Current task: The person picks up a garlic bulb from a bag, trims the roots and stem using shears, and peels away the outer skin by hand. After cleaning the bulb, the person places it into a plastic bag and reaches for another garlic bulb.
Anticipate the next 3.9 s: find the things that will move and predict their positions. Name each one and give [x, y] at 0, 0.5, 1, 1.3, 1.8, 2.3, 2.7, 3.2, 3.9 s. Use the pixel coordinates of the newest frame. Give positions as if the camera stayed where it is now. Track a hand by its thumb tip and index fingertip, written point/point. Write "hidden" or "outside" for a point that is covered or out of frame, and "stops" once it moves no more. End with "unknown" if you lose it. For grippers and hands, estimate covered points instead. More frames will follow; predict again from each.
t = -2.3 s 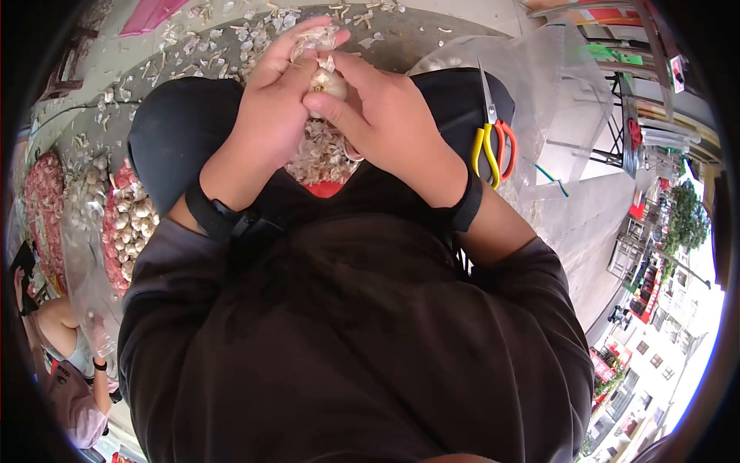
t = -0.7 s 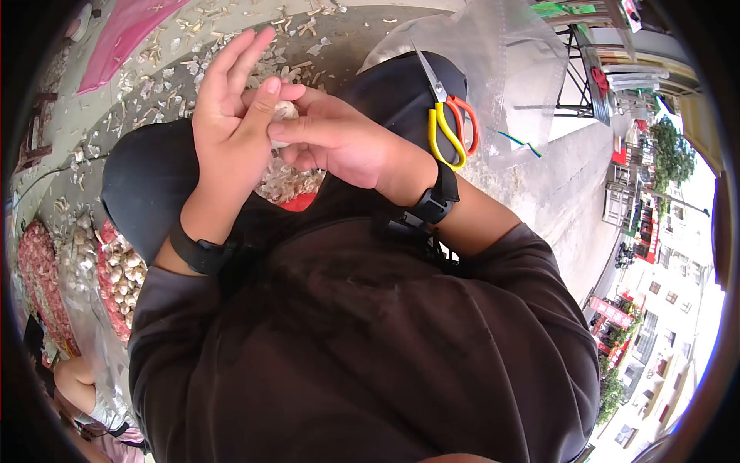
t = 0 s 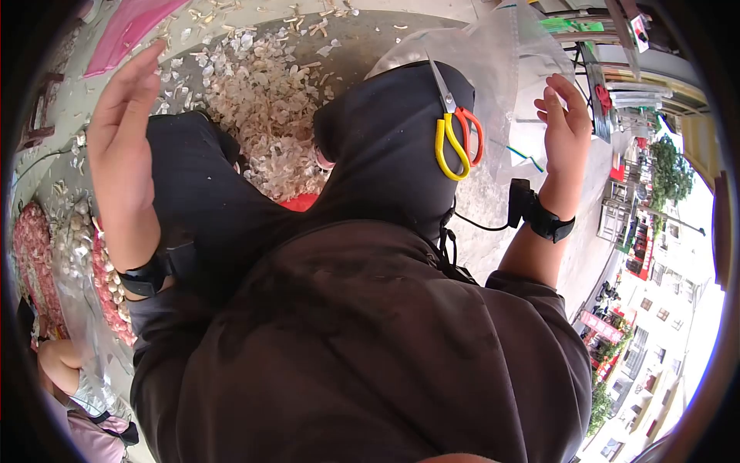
shears with yellow and orange handles: [452, 116] [442, 117] [442, 115] [442, 121] [414, 128] [407, 82] [329, 85] [306, 122] [298, 119]
garlic bulb: hidden hidden hidden hidden hidden [85, 225] [160, 63] [233, 96] [231, 89]
left hand: [147, 78]/[157, 49] [177, 237]/[171, 235] [225, 243]/[214, 241] [224, 244]/[212, 241] [212, 247]/[195, 243] [97, 223]/[74, 227] [141, 99]/[160, 23] [200, 72]/[216, 58] [276, 93]/[214, 69]
right hand: [547, 88]/[552, 78] [449, 149]/[450, 131] [445, 149]/[455, 117] [449, 156]/[452, 116] [400, 170]/[401, 109] [401, 140]/[384, 70] [323, 143]/[311, 58] [301, 165]/[295, 90] [290, 140]/[302, 131]

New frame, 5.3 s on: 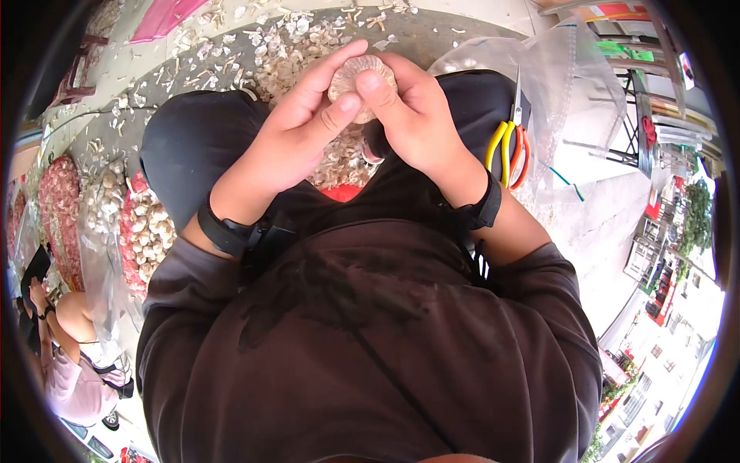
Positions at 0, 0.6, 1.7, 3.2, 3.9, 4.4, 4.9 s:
garlic bulb: [362, 88] [344, 89] [352, 95] [355, 92] [330, 83] [329, 90] [328, 110]
left hand: [353, 97]/[363, 52] [333, 67]/[344, 84] [341, 62]/[357, 82] [351, 69]/[368, 69] [307, 63]/[327, 65] [288, 46]/[329, 57] [310, 68]/[316, 57]
right hand: [357, 80]/[355, 80] [348, 69]/[354, 89] [358, 67]/[343, 64] [365, 67]/[340, 71] [319, 117]/[332, 57] [347, 80]/[332, 59] [328, 83]/[316, 65]

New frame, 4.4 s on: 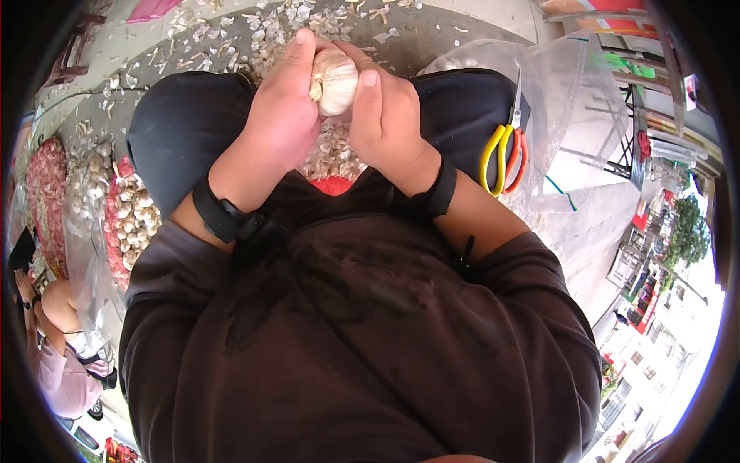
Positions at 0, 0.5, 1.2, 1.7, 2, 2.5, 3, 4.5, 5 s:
shears with yellow and orange handles: [513, 127] [513, 127] [513, 127] [513, 127] [513, 127] [513, 127] [513, 127] [496, 123] [490, 113]
garlic bulb: [333, 81] [331, 102] [319, 101] [354, 85] [353, 85] [352, 106] [600, 133] hidden hidden
left hand: [293, 31]/[335, 45] [317, 56]/[322, 44] [295, 53]/[298, 45] [340, 51]/[372, 66] [332, 44]/[369, 59] [318, 52]/[338, 70] [335, 70]/[343, 70] [239, 240]/[232, 240] [191, 208]/[182, 209]
right hand: [354, 71]/[338, 48] [334, 73]/[321, 53] [320, 74]/[313, 75] [386, 47]/[338, 59] [383, 48]/[343, 56] [335, 113]/[339, 63] [598, 120]/[605, 114] [493, 164]/[500, 132] [490, 170]/[506, 113]

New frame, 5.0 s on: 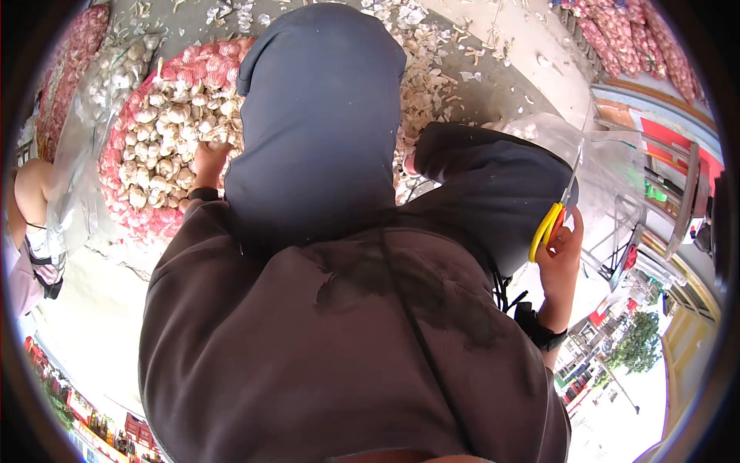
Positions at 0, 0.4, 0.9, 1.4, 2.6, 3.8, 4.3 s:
shears with yellow and orange handles: [562, 205] [565, 225] [545, 206] [530, 190] [575, 218] stops
garlic bulb: [215, 139] outside [574, 154] [554, 135] [562, 174] [528, 126] [537, 148]
right hand: [542, 244]/[570, 209] [535, 223]/[582, 191] [515, 226]/[558, 181] [508, 205]/[525, 171] [571, 170]/[553, 155] [514, 146]/[524, 124] [546, 145]/[527, 134]

